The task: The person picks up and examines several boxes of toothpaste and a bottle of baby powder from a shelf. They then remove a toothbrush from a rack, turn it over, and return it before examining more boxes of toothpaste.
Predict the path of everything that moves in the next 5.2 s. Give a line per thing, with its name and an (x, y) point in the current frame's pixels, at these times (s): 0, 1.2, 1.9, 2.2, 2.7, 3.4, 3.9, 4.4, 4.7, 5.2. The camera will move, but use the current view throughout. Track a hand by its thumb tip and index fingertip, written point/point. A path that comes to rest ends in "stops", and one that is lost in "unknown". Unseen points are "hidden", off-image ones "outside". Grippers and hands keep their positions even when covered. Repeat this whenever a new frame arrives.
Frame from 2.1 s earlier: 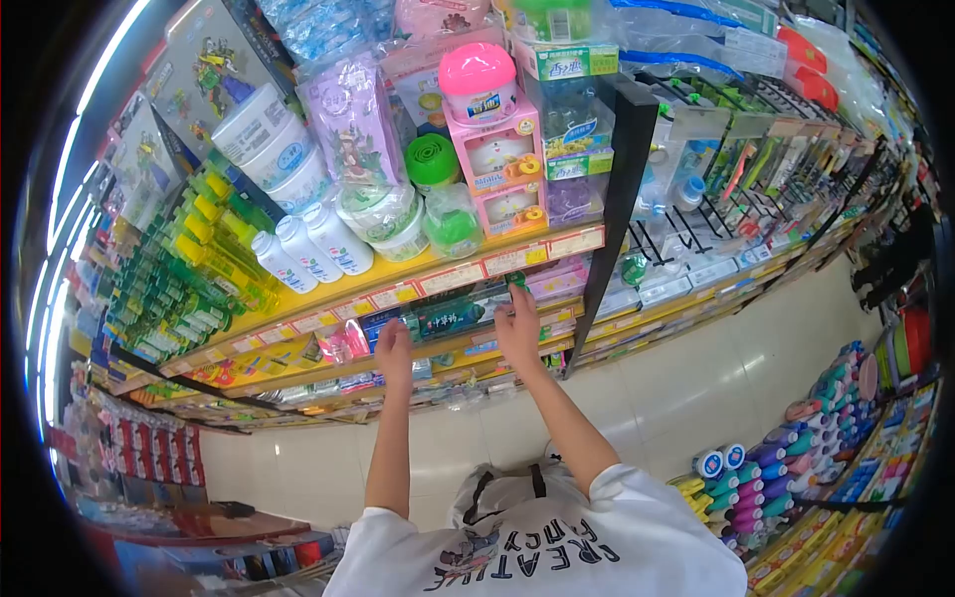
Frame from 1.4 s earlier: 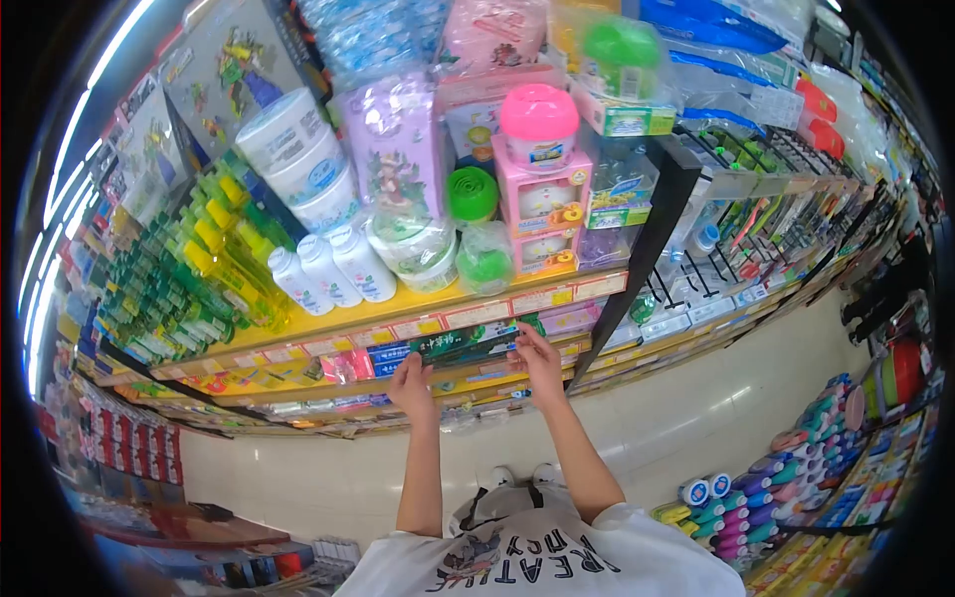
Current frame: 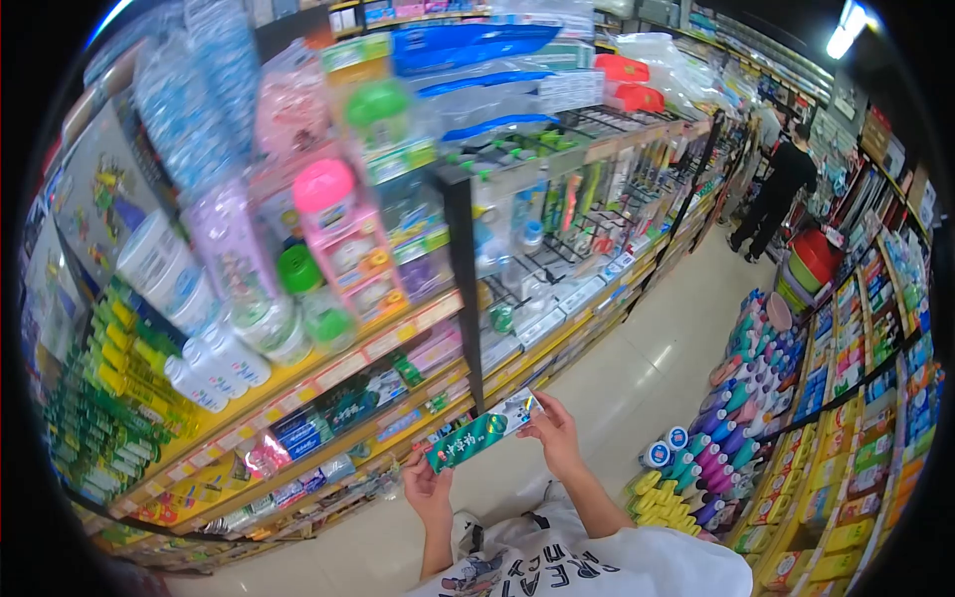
green toothpaste box: (482, 431) (630, 297) (619, 262) (618, 260) (618, 260) (618, 260) (618, 260) hidden hidden hidden
silver-white toothpaste box: hidden hidden (574, 300) (574, 300) (581, 292) (614, 317) (583, 381) (508, 461) (441, 476) (368, 425)
left hand: (448, 470)/(426, 463) (611, 311)/(603, 307) (615, 279)/(604, 276) (595, 280)/(585, 271) (585, 273)/(575, 264) (640, 316)/(621, 309) (607, 385)/(567, 401) (529, 479)/(500, 507) (461, 499)/(432, 522) (369, 452)/(337, 461)
right hand: (535, 410)/(530, 393) (655, 287)/(651, 288) (638, 260)/(636, 254) (644, 270)/(641, 268) (644, 279)/(641, 280) (623, 288)/(615, 296) (596, 345)/(588, 350) (521, 420)/(512, 422) (451, 432)/(440, 430) (398, 406)/(389, 375)

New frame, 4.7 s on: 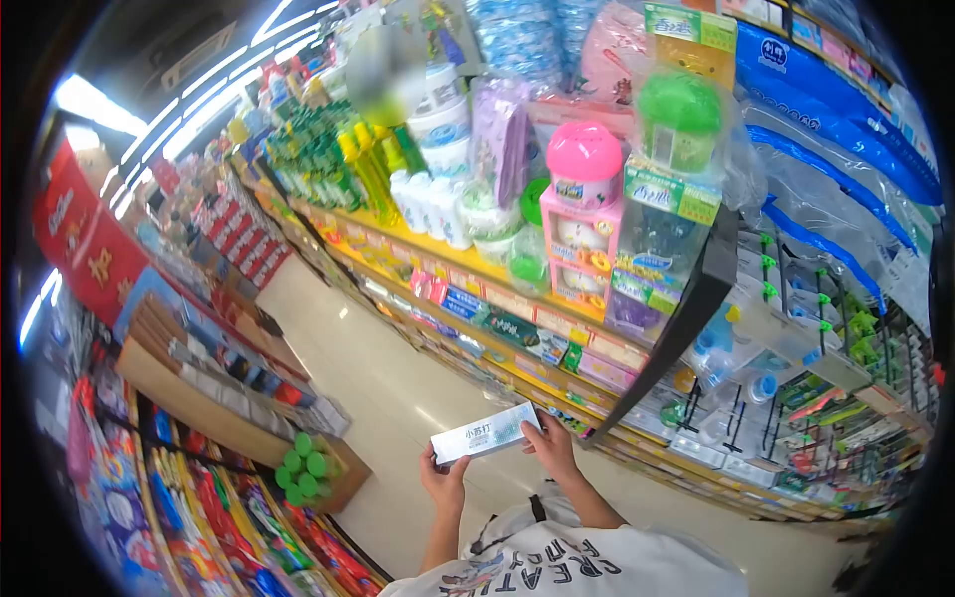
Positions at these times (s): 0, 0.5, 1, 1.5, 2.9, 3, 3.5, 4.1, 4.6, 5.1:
silver-white toothpaste box: (485, 433) (497, 350) (514, 330) (510, 323) (510, 323) (510, 323) (510, 324) (477, 376) (491, 421) (602, 521)
left hand: (467, 458)/(436, 441) (473, 364)/(452, 342) (484, 335)/(477, 308) (470, 337)/(470, 314) (462, 329)/(467, 315) (467, 317)/(468, 299) (487, 326)/(485, 294) (440, 387)/(442, 355) (452, 425)/(459, 392) (559, 519)/(573, 491)
right hand: (524, 426)/(527, 414) (524, 367)/(549, 344) (535, 363)/(558, 353) (532, 374)/(551, 366) (336, 443)/(340, 445) (349, 459)/(350, 458) (346, 483)/(345, 474) (326, 477)/(324, 471) (334, 517)/(341, 520) (587, 591)/(583, 586)

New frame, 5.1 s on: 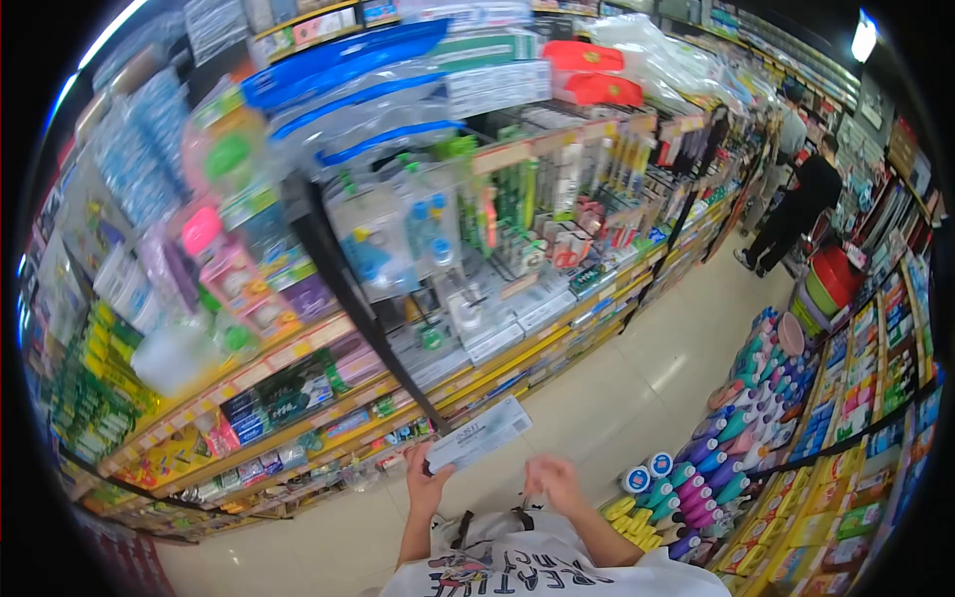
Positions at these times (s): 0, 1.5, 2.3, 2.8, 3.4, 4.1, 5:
green toothpaste box: (592, 275) (592, 275) (594, 275) (599, 275) (614, 310) (532, 395) (362, 495)
silver-white toothpaste box: (477, 436) (552, 298) (549, 304) (549, 304) (549, 304) (549, 304) hidden
left hand: (454, 468)/(434, 444) (530, 302)/(517, 290) (570, 301)/(562, 295) (594, 292)/(582, 275) (611, 330)/(597, 315) (525, 430)/(494, 424) (364, 536)/(347, 534)
right hand: (530, 470)/(526, 472) (573, 273)/(570, 268) (589, 277)/(589, 287) (599, 291)/(595, 293) (631, 291)/(623, 297) (560, 357)/(561, 360) (383, 459)/(388, 458)

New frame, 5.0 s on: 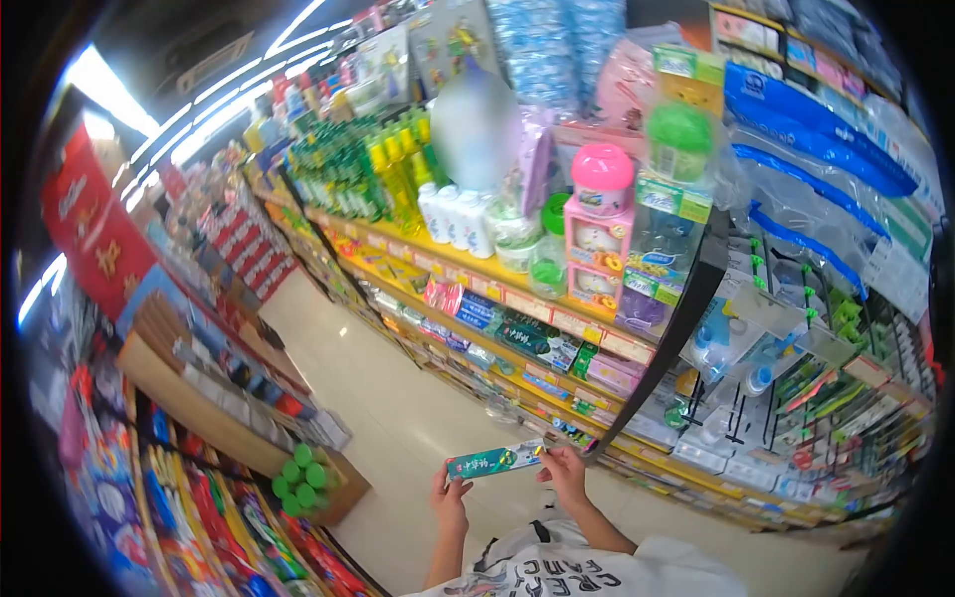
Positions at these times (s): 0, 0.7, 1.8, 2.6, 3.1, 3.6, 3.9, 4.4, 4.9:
green toothpaste box: (497, 460) (528, 336) stops
small blue and red toothpaste box: hidden hidden hidden hidden (521, 402) (533, 398) (515, 391) (509, 405) (593, 507)
left hand: (457, 477)/(449, 461) (490, 333)/(490, 318) (498, 342)/(507, 320) (459, 330)/(465, 319) (502, 400)/(507, 394) (519, 385)/(522, 381) (488, 386)/(486, 382) (476, 387)/(475, 388) (556, 484)/(555, 479)
right hand: (543, 455)/(546, 457) (564, 355)/(573, 353) (544, 375)/(556, 363) (508, 407)/(510, 402) (539, 410)/(547, 407) (551, 404)/(558, 400) (531, 416)/(545, 409) (531, 438)/(542, 433) (617, 541)/(622, 536)

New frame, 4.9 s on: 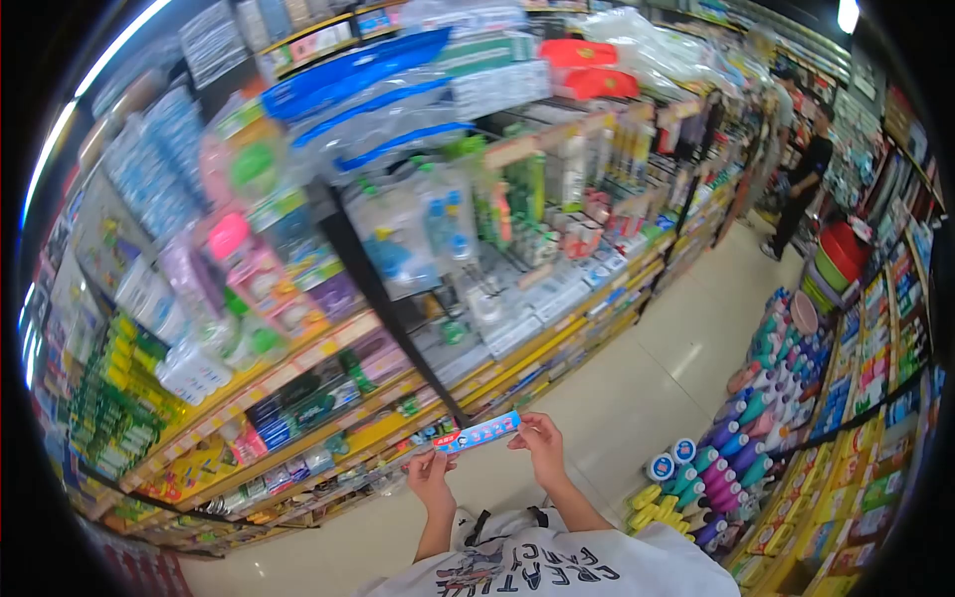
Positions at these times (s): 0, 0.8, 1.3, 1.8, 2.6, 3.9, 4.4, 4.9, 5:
small blue and red toothpaste box: (477, 433) (632, 366) (646, 305) (621, 278) (608, 263) hidden hidden hidden hidden
white and light blue toothpaste box: hidden (605, 269) (605, 269) (605, 269) hidden (619, 268) (630, 257) (644, 249) (647, 247)
left hand: (439, 452)/(435, 452) (610, 375)/(601, 364) (630, 314)/(621, 305) (612, 288)/(600, 285) (599, 272)/(587, 265) (602, 276)/(597, 279) (606, 264)/(605, 266) (623, 261)/(621, 263) (630, 249)/(628, 253)
right hand: (523, 426)/(522, 420) (665, 367)/(661, 367) (669, 303)/(668, 306) (636, 276)/(635, 273) (623, 259)/(617, 252) (637, 257)/(635, 260) (652, 246)/(642, 249) (662, 234)/(653, 238) (661, 238)/(652, 243)

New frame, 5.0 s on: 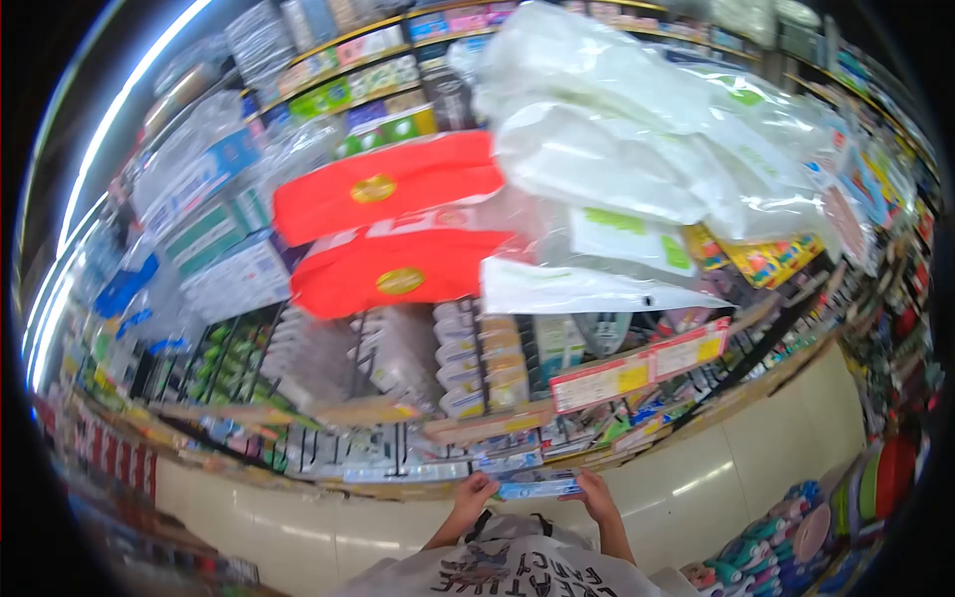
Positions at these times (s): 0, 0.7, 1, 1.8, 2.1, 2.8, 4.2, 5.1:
white and light blue toothpaste box: (537, 487) (506, 495) (474, 499) (315, 563) (282, 574) (238, 530) hidden hidden
left hand: (495, 484)/(491, 487) (465, 509)/(459, 488) (432, 516)/(425, 501) (290, 579)/(290, 573) (270, 593)/(269, 588) (223, 542)/(224, 540) (253, 477)/(253, 466) (181, 450)/(183, 449)
right hand: (577, 479)/(567, 473) (546, 498)/(543, 476) (513, 503)/(515, 481) (345, 558)/(349, 558) (296, 561)/(300, 561) (252, 520)/(255, 520) (257, 496)/(266, 495) (194, 472)/(195, 474)

